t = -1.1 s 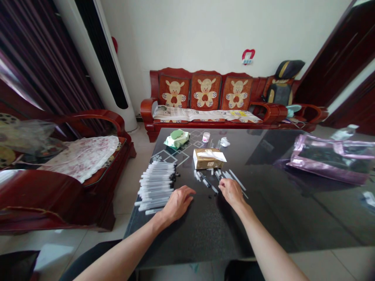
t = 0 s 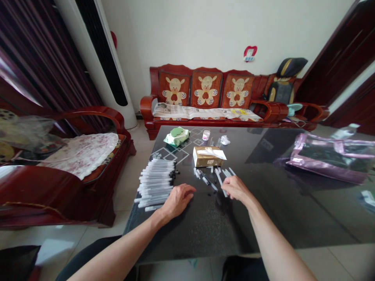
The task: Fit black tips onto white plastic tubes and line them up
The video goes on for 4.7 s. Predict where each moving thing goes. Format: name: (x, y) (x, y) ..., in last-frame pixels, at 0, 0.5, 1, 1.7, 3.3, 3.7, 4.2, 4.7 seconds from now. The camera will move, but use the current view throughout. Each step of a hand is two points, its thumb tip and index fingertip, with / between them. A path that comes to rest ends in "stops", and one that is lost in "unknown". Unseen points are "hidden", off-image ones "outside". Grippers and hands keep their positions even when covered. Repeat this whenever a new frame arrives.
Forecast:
white plastic tube: hidden (195, 197) (191, 193) (191, 193) (177, 175) (187, 183) stops
left hand: (191, 195)/(197, 192) (196, 192)/(196, 194) (194, 187)/(192, 191) (194, 187)/(192, 191) (177, 171)/(177, 174) (186, 178)/(187, 181) (189, 181)/(188, 182) (185, 181)/(186, 181)

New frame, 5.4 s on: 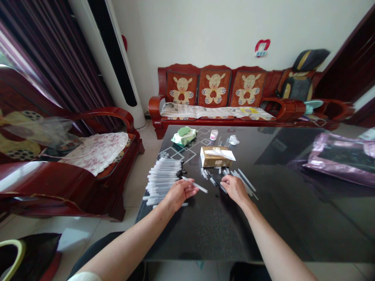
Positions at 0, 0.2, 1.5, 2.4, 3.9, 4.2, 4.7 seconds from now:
small black tip: hidden (216, 186) (209, 188) stops
right hand: (221, 183)/(221, 182) (216, 183)/(216, 181) (211, 191)/(210, 187) (210, 189)/(210, 187) (211, 180)/(207, 189) (209, 186)/(208, 189) (209, 186)/(208, 189)

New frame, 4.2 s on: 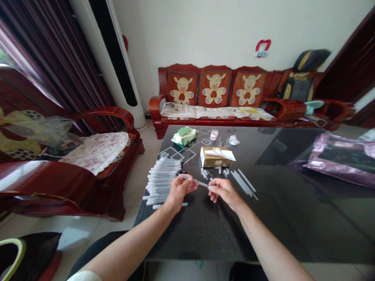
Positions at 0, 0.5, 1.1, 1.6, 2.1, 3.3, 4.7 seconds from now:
white plastic tube: (195, 181) (195, 181) (195, 181) (194, 180) (195, 181) (198, 195) (198, 196)
small black tip: (209, 187) (209, 187) (209, 187) (208, 185) (208, 187) (200, 212) (191, 215)
left hand: (193, 178)/(191, 178) (193, 177)/(191, 177) (193, 178)/(192, 178) (192, 176)/(191, 176) (193, 177)/(191, 177) (201, 186)/(203, 189) (204, 190)/(206, 193)
right hand: (209, 186)/(208, 189) (209, 186)/(208, 189) (209, 184)/(208, 191) (211, 181)/(208, 189) (209, 183)/(207, 191) (215, 183)/(212, 179) (216, 179)/(216, 181)

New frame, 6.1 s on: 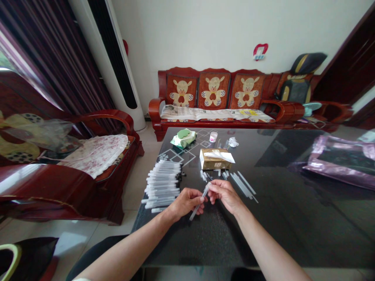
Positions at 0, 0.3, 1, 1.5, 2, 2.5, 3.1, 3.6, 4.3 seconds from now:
white plastic tube: (199, 203) (197, 192) (195, 185) (197, 184) (197, 186) (197, 187) (198, 188) (199, 186) (197, 188)
translucent pen cap: (207, 188) (195, 177) hidden hidden hidden hidden hidden hidden hidden
left hand: (205, 198)/(205, 203) (200, 189)/(200, 189) (188, 175)/(189, 177) (191, 180)/(190, 181) (193, 182)/(191, 183) (193, 182)/(191, 184) (194, 184)/(191, 186) (192, 180)/(196, 181) (193, 183)/(193, 187)
right hand: (209, 186)/(207, 188) (204, 191)/(204, 196) (203, 193)/(202, 194) (209, 185)/(208, 189) (209, 185)/(208, 193) (210, 185)/(209, 194) (208, 189)/(209, 196) (211, 186)/(213, 196) (206, 192)/(206, 198)

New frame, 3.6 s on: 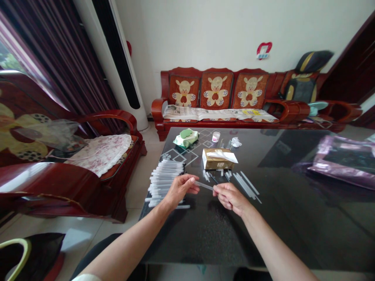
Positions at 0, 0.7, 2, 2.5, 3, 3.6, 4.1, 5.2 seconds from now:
white plastic tube: (202, 185) (200, 188) (198, 187) (196, 189) (194, 190) (195, 189) (196, 187) hidden
left hand: (195, 179)/(199, 180) (196, 182)/(196, 186) (193, 178)/(195, 177) (192, 178)/(194, 179) (190, 179)/(191, 180) (189, 177)/(192, 178) (193, 178)/(193, 177) (160, 176)/(162, 174)
right hand: (214, 186)/(216, 196) (209, 191)/(209, 197) (205, 189)/(203, 197) (203, 194)/(201, 199) (199, 196)/(198, 199) (199, 193)/(197, 202) (203, 190)/(200, 197) (208, 187)/(206, 190)

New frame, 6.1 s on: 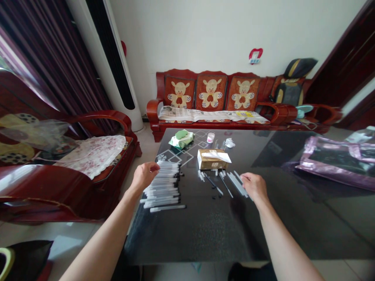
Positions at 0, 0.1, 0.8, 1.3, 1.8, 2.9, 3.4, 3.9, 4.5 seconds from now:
white plastic tube: (236, 183) (236, 183) (234, 183) (234, 185) (211, 185) (192, 192) stops
left hand: (157, 172)/(159, 170) (161, 169)/(163, 169) (172, 175)/(175, 175) (179, 179)/(183, 176) (190, 186)/(190, 186) (197, 188)/(196, 194) stops
right hand: (242, 176)/(240, 178) (247, 179)/(245, 181) (243, 186)/(245, 185) (239, 187)/(238, 188) (217, 191)/(217, 193) (213, 181)/(214, 176) (217, 180)/(214, 178) (219, 180)/(215, 178) (226, 182)/(224, 184)

